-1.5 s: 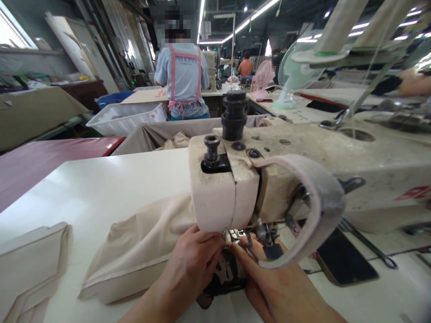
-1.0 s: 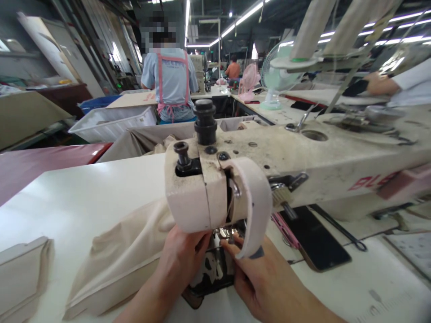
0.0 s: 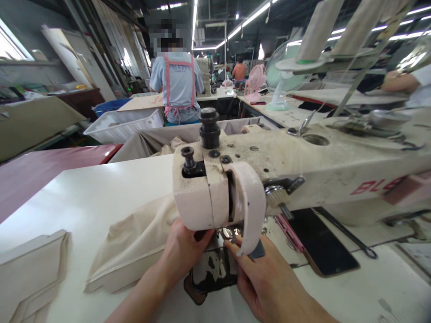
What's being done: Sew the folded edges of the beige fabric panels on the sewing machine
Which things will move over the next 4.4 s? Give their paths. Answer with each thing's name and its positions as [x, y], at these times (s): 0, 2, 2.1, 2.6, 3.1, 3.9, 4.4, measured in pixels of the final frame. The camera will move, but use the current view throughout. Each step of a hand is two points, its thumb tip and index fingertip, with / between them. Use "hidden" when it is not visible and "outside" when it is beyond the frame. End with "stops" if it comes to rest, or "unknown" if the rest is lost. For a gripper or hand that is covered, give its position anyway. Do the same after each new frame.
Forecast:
beige fabric panel: [138, 244] outside outside outside outside outside outside
left hand: [209, 226]/[211, 226] outside outside outside outside outside/[120, 310] outside/[202, 291]
right hand: [244, 270]/[228, 263] outside outside outside outside outside outside/[199, 271]

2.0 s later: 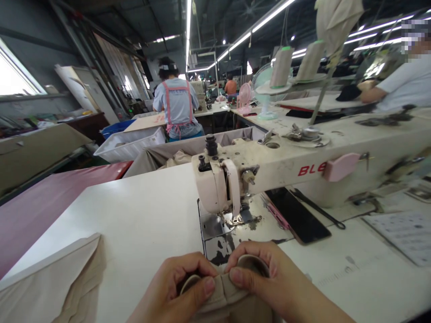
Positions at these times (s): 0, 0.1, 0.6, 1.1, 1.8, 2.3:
beige fabric panel: [226, 301] [226, 301] [225, 306] [224, 309] [184, 286] [223, 289]
left hand: [218, 276]/[214, 292] [219, 279]/[213, 293] [215, 293]/[209, 285] [214, 303]/[207, 287] [142, 283]/[162, 266] [209, 273]/[216, 246]
right hand: [228, 276]/[227, 276] [229, 277]/[228, 277] [225, 275]/[230, 282] [227, 284]/[233, 290] [262, 287]/[259, 271] [222, 290]/[213, 235]

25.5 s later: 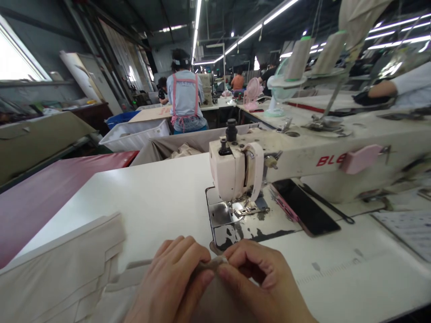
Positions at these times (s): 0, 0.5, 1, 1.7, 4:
beige fabric panel: [202, 298] [203, 290] [206, 293] [211, 293] [207, 243]
left hand: [210, 274]/[207, 280] [214, 268]/[212, 275] [216, 266]/[208, 282] [213, 271]/[210, 272] [226, 211]/[225, 203]
right hand: [221, 270]/[228, 288] [224, 266]/[227, 283] [221, 269]/[236, 264] [223, 272]/[222, 276] [243, 220]/[231, 224]

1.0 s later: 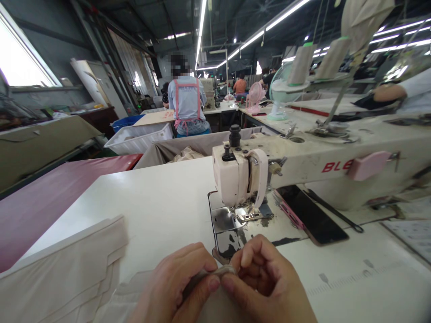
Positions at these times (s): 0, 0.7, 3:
beige fabric panel: [209, 303] [214, 303] [210, 249]
left hand: [220, 275]/[211, 291] [216, 280]/[214, 281] [229, 216]/[228, 208]
right hand: [225, 278]/[240, 274] [227, 281]/[226, 286] [246, 227]/[234, 230]

